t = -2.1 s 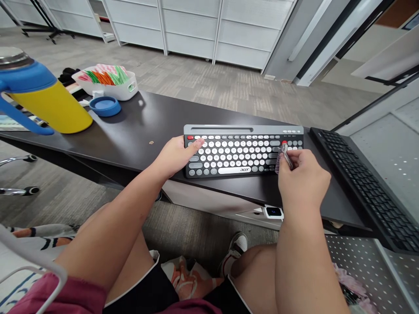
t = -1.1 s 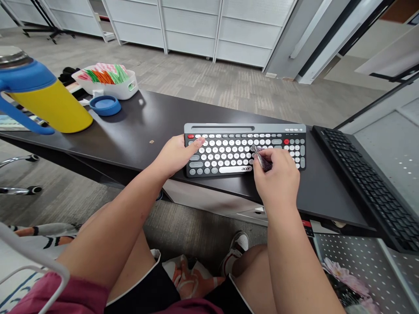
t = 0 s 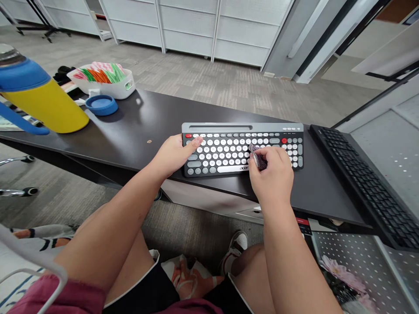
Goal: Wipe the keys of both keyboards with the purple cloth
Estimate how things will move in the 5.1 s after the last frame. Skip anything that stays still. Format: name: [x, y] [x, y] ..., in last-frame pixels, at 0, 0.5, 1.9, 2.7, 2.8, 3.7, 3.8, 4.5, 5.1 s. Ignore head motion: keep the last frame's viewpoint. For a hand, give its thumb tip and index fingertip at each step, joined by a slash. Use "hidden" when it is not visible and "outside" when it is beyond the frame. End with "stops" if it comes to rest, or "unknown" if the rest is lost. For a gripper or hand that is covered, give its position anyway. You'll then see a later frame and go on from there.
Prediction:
purple cloth: [258, 158] [258, 157] [230, 156] [317, 153] [333, 152] [223, 146] [223, 145] [244, 156] [288, 151]
left hand: [204, 137]/[203, 144] [204, 138]/[202, 144] [204, 137]/[202, 144] [204, 137]/[202, 144] [205, 137]/[202, 144] [195, 127]/[201, 143] [193, 126]/[201, 143] [196, 128]/[200, 144] [197, 130]/[200, 146]
right hand: [255, 158]/[254, 156] [254, 158]/[254, 155] [232, 166]/[226, 159] unknown

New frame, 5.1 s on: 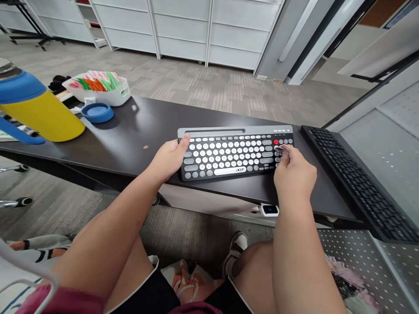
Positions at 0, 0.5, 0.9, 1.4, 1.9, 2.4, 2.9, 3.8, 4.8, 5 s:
purple cloth: [280, 152] [271, 149] [264, 161] [267, 165] [275, 156] [240, 160] [215, 168] [203, 176] stops
right hand: [285, 155]/[282, 147] [275, 155]/[271, 146] [269, 167]/[264, 158] [275, 170]/[267, 164] [281, 162]/[278, 154] [237, 171]/[231, 157] [208, 184]/[202, 168] [195, 194]/[187, 180] stops

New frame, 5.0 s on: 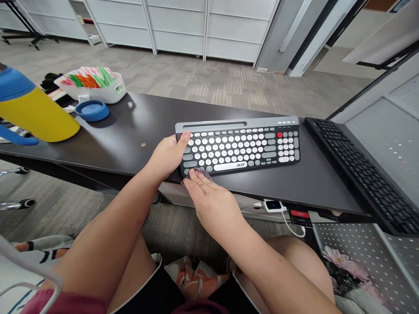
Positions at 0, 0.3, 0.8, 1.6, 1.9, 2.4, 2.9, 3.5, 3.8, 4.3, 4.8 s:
purple cloth: [202, 174] [201, 173] [305, 144] [236, 150] [211, 159] [273, 144] [281, 138] [226, 143] [216, 143] [247, 142] [268, 134]
right hand: [197, 191]/[186, 180] [198, 191]/[186, 180] [312, 143]/[310, 131] [235, 164]/[226, 145] [207, 177]/[196, 161] [291, 138]/[283, 130] [286, 140]/[283, 133] [222, 158]/[210, 143] [216, 160]/[202, 147] [256, 145]/[247, 136] [270, 137]/[265, 128]

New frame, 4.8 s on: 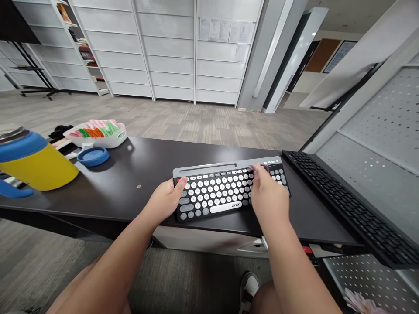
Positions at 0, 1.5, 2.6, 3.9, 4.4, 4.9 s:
grey Acer keyboard with round keys: [232, 188] [221, 187] [216, 187] [217, 186] [223, 194] [224, 193]
purple cloth: [255, 172] [187, 186] [267, 168] [270, 180] [293, 168] [296, 173]
left hand: [186, 180]/[191, 185] [167, 169]/[183, 175] [163, 167]/[177, 173] stops
right hand: [257, 175]/[252, 167] [188, 203]/[176, 185] [267, 179]/[262, 164] [280, 177]/[272, 168] [297, 176]/[292, 167] [290, 173]/[290, 166]

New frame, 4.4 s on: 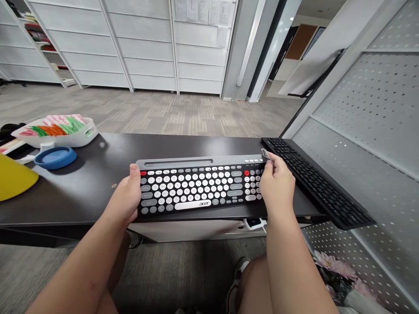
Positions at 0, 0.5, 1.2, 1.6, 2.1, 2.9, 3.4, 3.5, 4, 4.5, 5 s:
grey Acer keyboard with round keys: [202, 186] [202, 185] [203, 185] [204, 185] [202, 185] [202, 185] [199, 183] [200, 183] [204, 184] [206, 170] [207, 175]
purple cloth: [266, 155] [268, 159] [270, 161] [270, 160] [269, 159] [240, 161] [186, 186] [178, 192] [286, 161] [268, 164] [271, 154]
left hand: [137, 164]/[156, 172] [138, 163]/[157, 171] [138, 165]/[158, 170] [140, 165]/[156, 170] [136, 163]/[155, 170] [151, 168]/[156, 178] [149, 167]/[155, 176] [149, 166]/[156, 176] [150, 168]/[158, 180] [156, 183]/[155, 187] [165, 194]/[169, 183]
right hand: [269, 162]/[265, 154] [263, 160]/[264, 154] [254, 161]/[268, 152] [253, 161]/[268, 153] [268, 163]/[267, 153] [241, 171]/[237, 156] [181, 205]/[168, 193] [177, 211]/[160, 204] [291, 166]/[288, 155] [280, 162]/[276, 151] [278, 163]/[274, 149]

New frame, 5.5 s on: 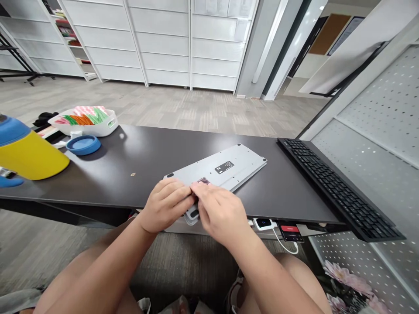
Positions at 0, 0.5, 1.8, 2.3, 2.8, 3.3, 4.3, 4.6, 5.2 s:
grey Acer keyboard with round keys: [218, 176] [218, 176] [217, 176] [220, 177] [223, 180] [238, 203] [239, 197] stops
purple cloth: [202, 184] [207, 188] [248, 157] [227, 164] [205, 183] [260, 159] [242, 167] [236, 170] [264, 158]
left hand: [187, 198]/[198, 199] [190, 201]/[200, 202] [197, 206]/[206, 199] [196, 206]/[208, 199] [204, 217]/[218, 212] [226, 256]/[239, 246] [219, 239]/[234, 233] [221, 241]/[235, 235] [222, 243]/[236, 238]
right hand: [203, 199]/[190, 187] [206, 195]/[198, 182] [250, 159]/[245, 156] [234, 169]/[223, 163] [215, 192]/[200, 184] [264, 164]/[258, 159] unknown

